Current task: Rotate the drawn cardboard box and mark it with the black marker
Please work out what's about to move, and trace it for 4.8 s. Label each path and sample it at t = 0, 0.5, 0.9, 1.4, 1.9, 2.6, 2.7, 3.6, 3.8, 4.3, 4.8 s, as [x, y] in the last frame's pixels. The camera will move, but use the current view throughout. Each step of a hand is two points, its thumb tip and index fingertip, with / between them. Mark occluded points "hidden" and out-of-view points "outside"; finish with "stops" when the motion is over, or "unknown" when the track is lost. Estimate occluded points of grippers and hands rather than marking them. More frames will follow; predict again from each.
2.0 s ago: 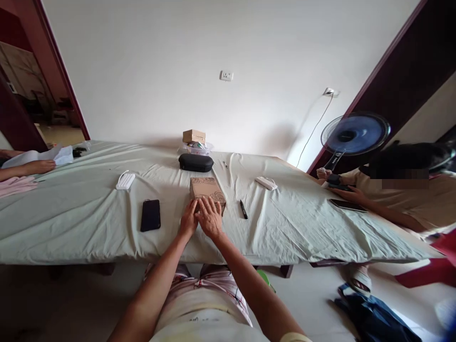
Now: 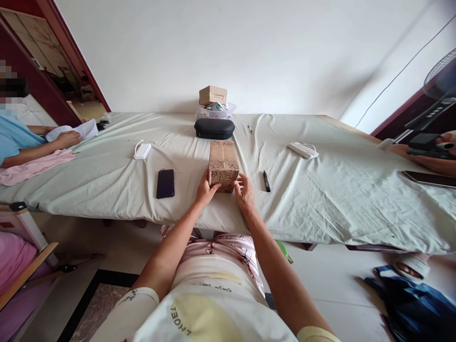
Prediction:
left hand: [219, 182]/[210, 168] [221, 183]/[211, 168] [220, 184]/[211, 169] [221, 186]/[212, 169] [212, 180]/[206, 169] [210, 179]/[209, 169] [209, 179]/[208, 168] [208, 184]/[196, 168] [208, 181]/[198, 166] [221, 186]/[218, 174] [206, 183]/[209, 174]
right hand: [235, 181]/[238, 173] [221, 183]/[221, 170] [235, 183]/[237, 168] [237, 183]/[240, 170] [241, 181]/[247, 175] [235, 186]/[243, 169] [235, 187]/[242, 171] [226, 191]/[229, 192] [222, 193]/[223, 195] [220, 191]/[218, 178] [245, 183]/[245, 171]

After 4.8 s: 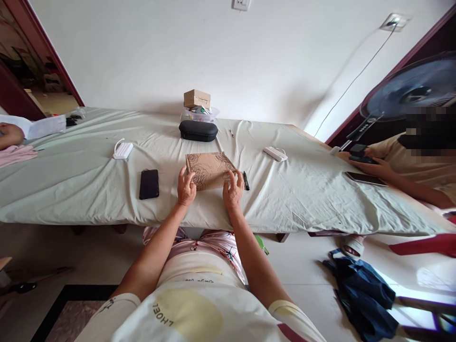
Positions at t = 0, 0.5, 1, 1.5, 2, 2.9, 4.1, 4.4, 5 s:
cardboard box with black drawings: [210, 170] [209, 168] [212, 169] [212, 168] [212, 167] [208, 169] [208, 167] [198, 164] [203, 164]
left hand: [191, 182]/[194, 174] [190, 182]/[189, 167] [205, 188]/[204, 175] [197, 183]/[194, 170] [196, 183]/[188, 169] [202, 183]/[201, 174] [203, 185]/[196, 173] [197, 181]/[190, 168] [202, 184]/[198, 170]
right hand: [227, 181]/[227, 171] [224, 186]/[232, 170] [223, 183]/[231, 172] [221, 182]/[222, 174] [219, 182]/[224, 173] [225, 181]/[228, 171] [223, 183]/[228, 171] [216, 183]/[218, 176] [208, 187]/[210, 174]

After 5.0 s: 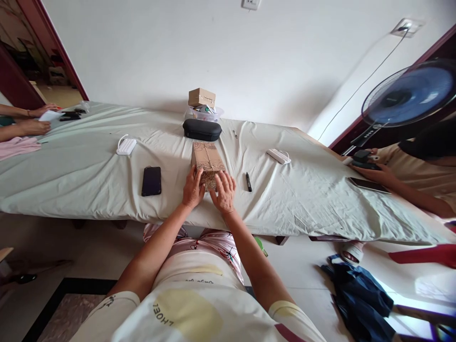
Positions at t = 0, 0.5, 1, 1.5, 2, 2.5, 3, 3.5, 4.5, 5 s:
left hand: [205, 183]/[201, 169] [203, 183]/[203, 170] [201, 181]/[197, 169] [197, 183]/[196, 171] [203, 179]/[192, 163] [202, 168]/[203, 160] [200, 173]/[199, 160] [158, 180]/[160, 176] [158, 191]/[141, 186] [148, 186]/[146, 191]
right hand: [210, 186]/[213, 174] [217, 184]/[220, 170] [221, 186]/[221, 176] [219, 190]/[218, 183] [220, 190]/[218, 183] [219, 190]/[218, 182] [219, 189]/[218, 182] [221, 190]/[218, 181] [224, 187]/[221, 179] [224, 185]/[221, 180]

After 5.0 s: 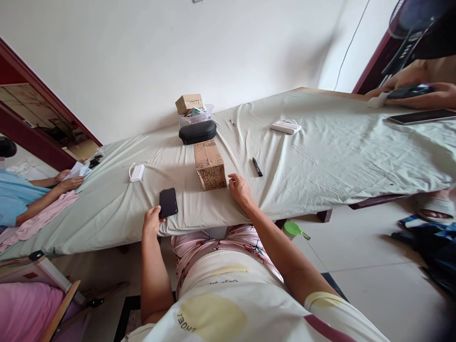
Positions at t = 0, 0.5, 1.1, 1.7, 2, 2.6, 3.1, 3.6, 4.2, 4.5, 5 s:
black smartphone: [168, 202] [172, 199] [205, 199] [192, 197] [172, 194] [165, 196] stops
left hand: [162, 204]/[162, 208] [167, 205]/[164, 203] [197, 210]/[198, 204] [185, 206]/[187, 201] [164, 198]/[166, 195] [164, 194]/[162, 191] [209, 178]/[197, 170] [203, 176]/[186, 170] [210, 182]/[208, 172] [203, 180]/[200, 171] [209, 183]/[198, 178]
right hand: [232, 181]/[227, 176] [235, 177]/[231, 172] [224, 219]/[215, 212] [223, 209]/[220, 199] [232, 169]/[232, 159] [236, 161]/[236, 156] [229, 176]/[228, 175] [216, 191]/[213, 190] [216, 182]/[212, 171] [235, 172]/[237, 157] [233, 178]/[234, 158]

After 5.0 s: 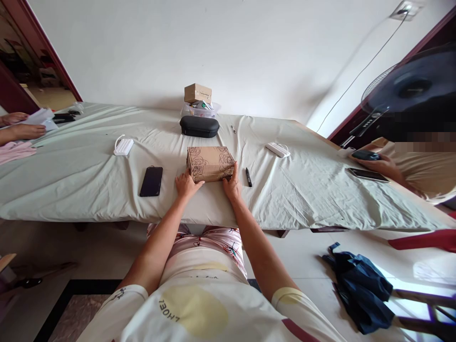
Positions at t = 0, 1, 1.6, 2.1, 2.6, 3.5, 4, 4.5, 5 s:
left hand: [201, 179]/[190, 170] [192, 171]/[189, 167] [194, 175]/[188, 170] [204, 177]/[182, 164] [187, 170]/[184, 168] [202, 179]/[181, 164] [199, 173]/[181, 161] [189, 170]/[184, 165] [191, 175]/[185, 168]
right hand: [225, 179]/[232, 162] [229, 172]/[232, 166] [221, 177]/[232, 165] [214, 176]/[229, 163] [230, 172]/[233, 167] [214, 176]/[231, 165] [228, 172]/[236, 163] [231, 172]/[231, 168] [221, 178]/[227, 169]

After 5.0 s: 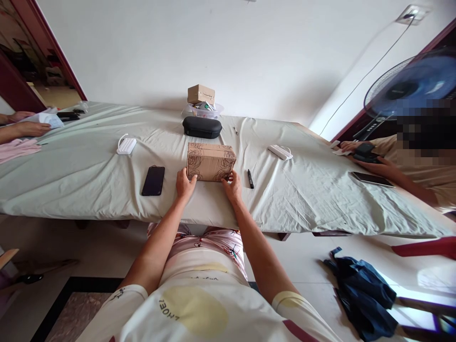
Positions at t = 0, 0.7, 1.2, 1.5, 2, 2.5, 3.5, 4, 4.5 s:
left hand: [193, 176]/[187, 169] [190, 180]/[178, 163] [206, 177]/[199, 170] [207, 179]/[194, 165] [206, 178]/[187, 160] [215, 185]/[202, 166] [205, 179]/[190, 161] unknown

